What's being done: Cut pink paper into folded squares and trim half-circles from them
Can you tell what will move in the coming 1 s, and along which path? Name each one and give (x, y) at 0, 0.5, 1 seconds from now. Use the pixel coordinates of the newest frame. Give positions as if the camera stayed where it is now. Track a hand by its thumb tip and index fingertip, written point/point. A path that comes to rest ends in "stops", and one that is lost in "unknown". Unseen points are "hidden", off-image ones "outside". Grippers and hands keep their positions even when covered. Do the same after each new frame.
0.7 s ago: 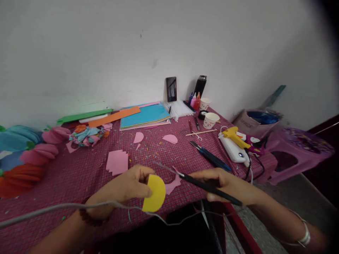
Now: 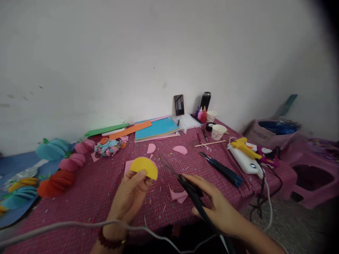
black-handled scissors: (186, 185) (174, 187) (175, 187)
right hand: (190, 209)/(182, 177) (181, 210)/(173, 179) (182, 211)/(175, 180)

